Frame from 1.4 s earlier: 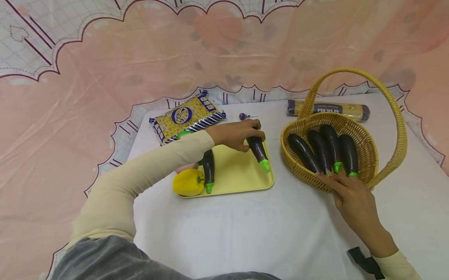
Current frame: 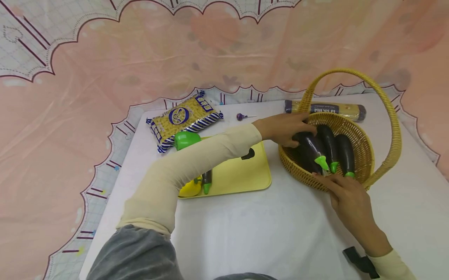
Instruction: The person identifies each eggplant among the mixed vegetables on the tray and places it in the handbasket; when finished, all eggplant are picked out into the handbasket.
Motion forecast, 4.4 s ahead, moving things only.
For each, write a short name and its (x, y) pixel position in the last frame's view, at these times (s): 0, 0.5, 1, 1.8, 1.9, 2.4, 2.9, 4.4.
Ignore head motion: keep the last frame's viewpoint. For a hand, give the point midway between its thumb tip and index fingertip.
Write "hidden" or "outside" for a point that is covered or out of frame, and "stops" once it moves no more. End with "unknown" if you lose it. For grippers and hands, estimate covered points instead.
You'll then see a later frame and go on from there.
dark purple eggplant with green stem: (313, 151) (324, 150) (341, 152) (347, 155) (346, 155) (338, 152) (339, 148) (339, 148)
dark purple eggplant with green stem: (207, 177) (207, 177) (207, 177) (207, 177) (207, 177) (207, 177) (207, 177) (203, 167)
left hand: (303, 141) (316, 140) (333, 142) (343, 144) (343, 144) (337, 144) (294, 138) (201, 160)

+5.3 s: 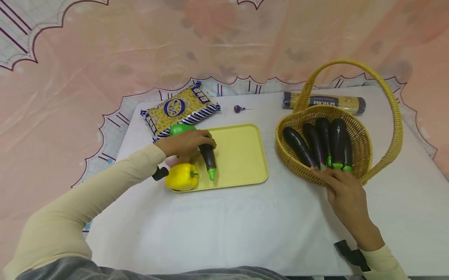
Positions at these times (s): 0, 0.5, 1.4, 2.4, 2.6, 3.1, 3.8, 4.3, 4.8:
dark purple eggplant with green stem: (208, 157) (222, 149) (279, 137) (321, 146) (324, 146) (325, 147) (326, 147) (320, 147) (317, 146)
left hand: (203, 152) (216, 145) (269, 129) (313, 134) (315, 134) (320, 133) (323, 133) (314, 134) (297, 136)

